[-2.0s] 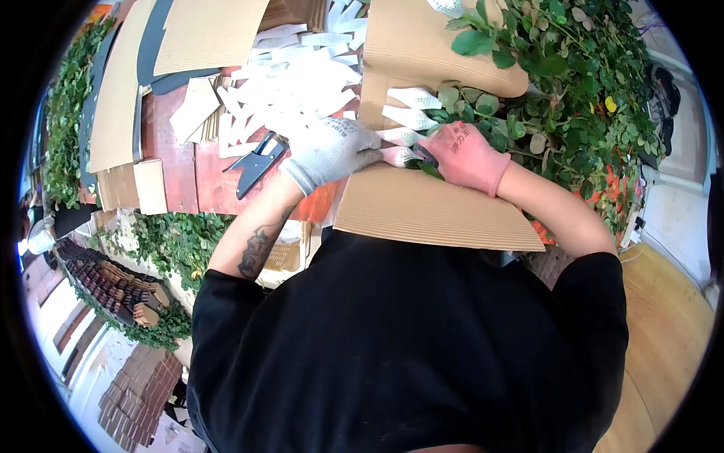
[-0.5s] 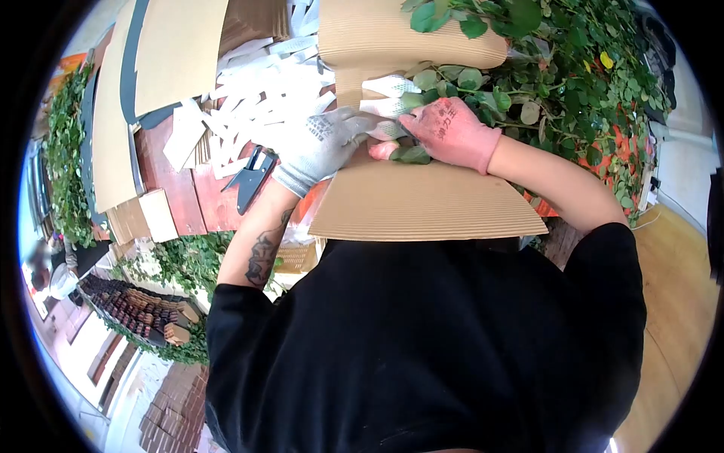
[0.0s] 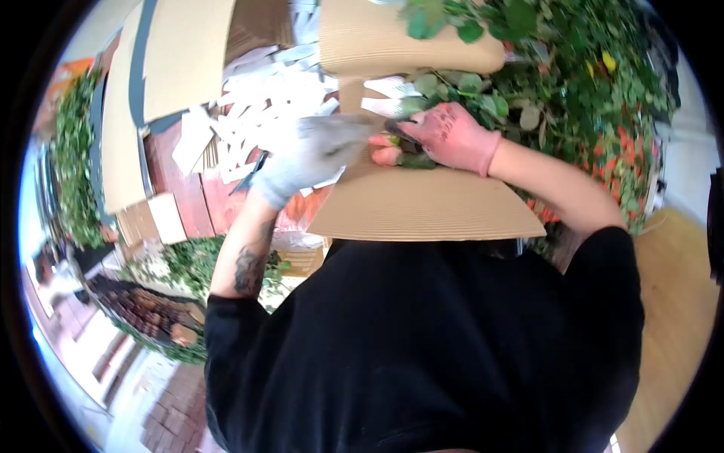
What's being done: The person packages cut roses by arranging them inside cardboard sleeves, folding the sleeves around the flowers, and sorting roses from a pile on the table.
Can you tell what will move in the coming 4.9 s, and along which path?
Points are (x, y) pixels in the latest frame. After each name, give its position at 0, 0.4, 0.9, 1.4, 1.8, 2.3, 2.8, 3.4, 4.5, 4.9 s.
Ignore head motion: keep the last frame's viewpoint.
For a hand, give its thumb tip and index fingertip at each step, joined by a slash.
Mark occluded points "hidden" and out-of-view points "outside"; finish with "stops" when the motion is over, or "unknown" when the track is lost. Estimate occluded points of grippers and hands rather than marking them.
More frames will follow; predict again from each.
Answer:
white mesh bud sleeve: (382, 106) (382, 106) (375, 123) (319, 120) hidden hidden hidden hidden hidden hidden
white mesh bud sleeve: (390, 87) (390, 87) (390, 87) (390, 87) (390, 87) (383, 99) (353, 92) hidden hidden hidden
white mesh bud sleeve: outside outside outside outside outside outside outside outside (378, 95) (376, 82)
pink rose with leafy stem: outside outside outside outside outside outside outside outside (393, 92) (389, 81)
left hand: (353, 142)/(369, 130) (371, 161)/(376, 153) (369, 153)/(371, 143) (291, 123)/(306, 106) (374, 146)/(386, 131) (368, 136)/(377, 115) (321, 96)/(322, 88) (388, 137)/(391, 105) (390, 151)/(388, 114) (393, 152)/(391, 116)
right hand: (424, 140)/(402, 123) (425, 122)/(423, 101) (418, 123)/(398, 106) (423, 126)/(401, 110) (423, 109)/(419, 83) (422, 114)/(410, 92) (426, 112)/(413, 89) (413, 90)/(394, 36) (437, 105)/(424, 90) (430, 103)/(413, 81)

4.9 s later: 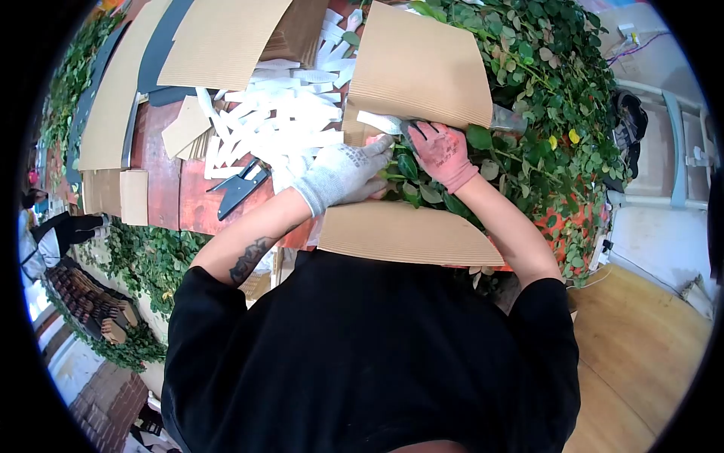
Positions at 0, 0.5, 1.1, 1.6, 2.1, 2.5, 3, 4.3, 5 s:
left hand: (382, 184)/(386, 154) (365, 128)/(375, 119) (384, 183)/(394, 154) (384, 176)/(391, 137) (385, 172)/(393, 138) (387, 180)/(392, 153) (382, 180)/(391, 160) (353, 151)/(381, 149) (372, 167)/(381, 156)
right hand: (417, 151)/(409, 129) (411, 142)/(403, 128) (411, 141)/(402, 129) (456, 168)/(446, 157) (471, 167)/(472, 159) (415, 145)/(417, 136) (405, 139)/(407, 129) (402, 169)/(406, 157) (405, 184)/(410, 175)

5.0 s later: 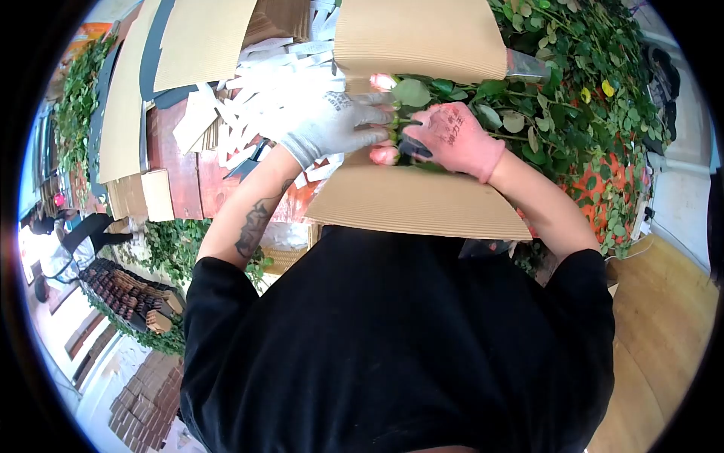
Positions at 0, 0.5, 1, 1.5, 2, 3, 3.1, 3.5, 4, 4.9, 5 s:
large corrugated cardboard sheet: (419, 57) (419, 57) (456, 23) (429, 145) (432, 100) (417, 164) (415, 180) (389, 111) (403, 107) (416, 104) (418, 103)
small cardboard piece: (195, 121) (195, 121) (195, 121) (195, 121) (196, 114) (445, 119) (422, 139) (421, 120) (392, 113) stops
left hand: (378, 132)/(388, 119) (379, 134)/(386, 119) (287, 91)/(256, 41) (327, 208)/(343, 170) (199, 140)/(173, 112) (381, 203)/(395, 169) (389, 211)/(399, 173) (389, 185)/(384, 174) (393, 185)/(387, 177) (396, 184)/(393, 178) (397, 180)/(394, 175)
right hand: (417, 147)/(423, 136) (417, 130)/(408, 102) (577, 1)/outside (386, 154)/(352, 139) (372, 161)/(346, 143) (457, 103)/(445, 104) (441, 126)/(436, 129) (438, 113)/(442, 115) (417, 116)/(427, 123) outside outside

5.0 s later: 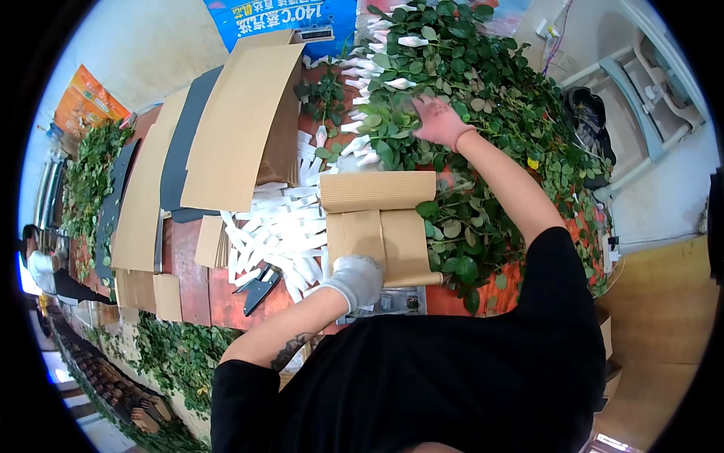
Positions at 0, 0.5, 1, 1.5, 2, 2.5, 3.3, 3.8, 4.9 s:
rose with netted bud: (399, 84) (398, 80) (397, 77) (431, 56) (459, 59) (471, 47) (406, 77) (383, 93) hidden
left hand: (370, 285)/(368, 283) (377, 297)/(368, 284) (370, 272)/(366, 258) (371, 273)/(360, 268) (372, 274)/(364, 265) (373, 273)/(364, 264) (376, 272)/(361, 268) (374, 270)/(364, 264) (426, 175)/(432, 146)
right hand: (411, 131)/(411, 110) (435, 97)/(430, 91) (414, 85)/(410, 75) (453, 66)/(448, 60) (476, 74)/(476, 69) (493, 54)/(493, 53) (432, 73)/(422, 66) (408, 86)/(405, 74) (512, 57)/(515, 50)

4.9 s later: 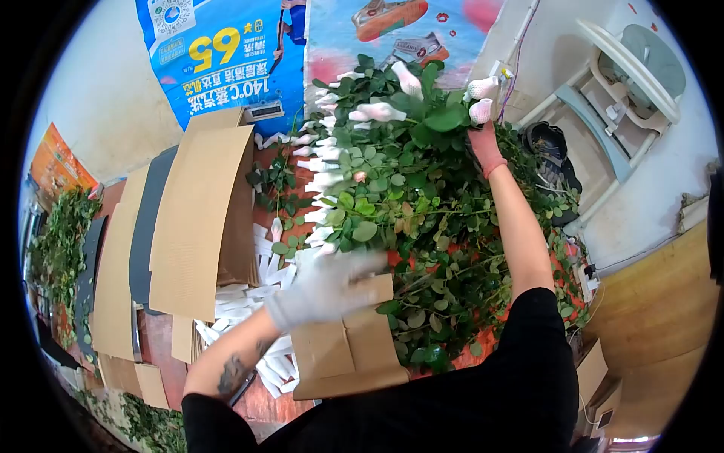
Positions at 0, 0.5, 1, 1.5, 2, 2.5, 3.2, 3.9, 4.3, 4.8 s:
bunch of netted roses: (458, 111) (435, 143) (545, 132) (568, 115) (431, 148) (630, 175) (513, 142) (383, 220) (512, 177) (667, 340)
rose with netted bud: (379, 112) (392, 136) (340, 121) (300, 140) (303, 177) hidden hidden hidden hidden hidden
left hand: (376, 299)/(382, 260) (422, 145)/(422, 137) (376, 113)/(373, 114) (308, 138)/(315, 141) (413, 142)/(421, 129) (360, 226)/(360, 196) (339, 216)/(341, 215) (344, 216)/(356, 202) (324, 224)/(327, 214) (454, 198)/(453, 189)
right hand: (465, 122)/(468, 113) (433, 170)/(445, 132) (532, 150)/(532, 142) (563, 131)/(561, 120) (437, 169)/(442, 138) (661, 160)/(663, 149) (517, 153)/(509, 129) (402, 230)/(390, 206) (495, 185)/(503, 161) (672, 337)/(679, 329)

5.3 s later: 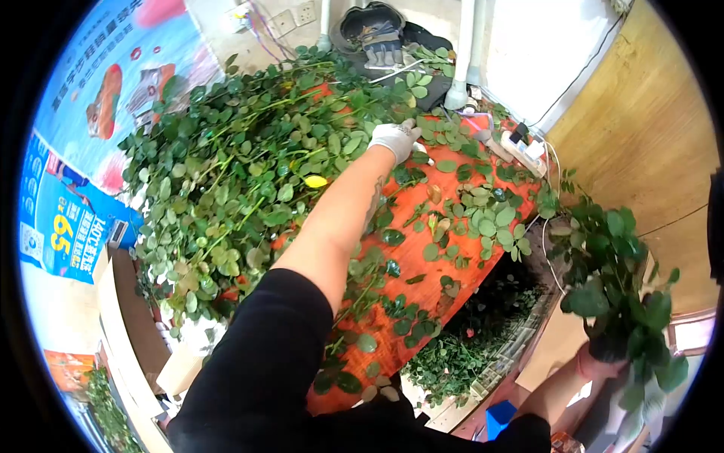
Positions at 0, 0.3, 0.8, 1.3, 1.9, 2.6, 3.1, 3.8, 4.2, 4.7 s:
large corrugated cardboard sheet: (181, 371) (181, 371) (181, 371) (181, 371) (181, 371) (216, 374) (221, 381) (196, 389) (213, 377) (212, 377)
bunch of netted roses: (622, 323) (622, 319) (643, 307) (591, 185) (691, 145) (569, 50) (174, 382) (228, 391) (212, 395) (212, 394)
rose with netted bud: (421, 151) (416, 166) outside outside hidden hidden hidden hidden hidden hidden
left hand: (405, 146)/(420, 133) (402, 155)/(411, 148) outside (317, 16)/outside (109, 340)/(107, 290) (241, 429)/(236, 422) (230, 437)/(228, 429) (211, 449)/(205, 436) (216, 419)/(212, 403) (216, 419)/(213, 403)
right hand: (637, 315)/(644, 303) (634, 318)/(640, 310) (637, 279)/(645, 261) (556, 259)/(561, 139) unknown

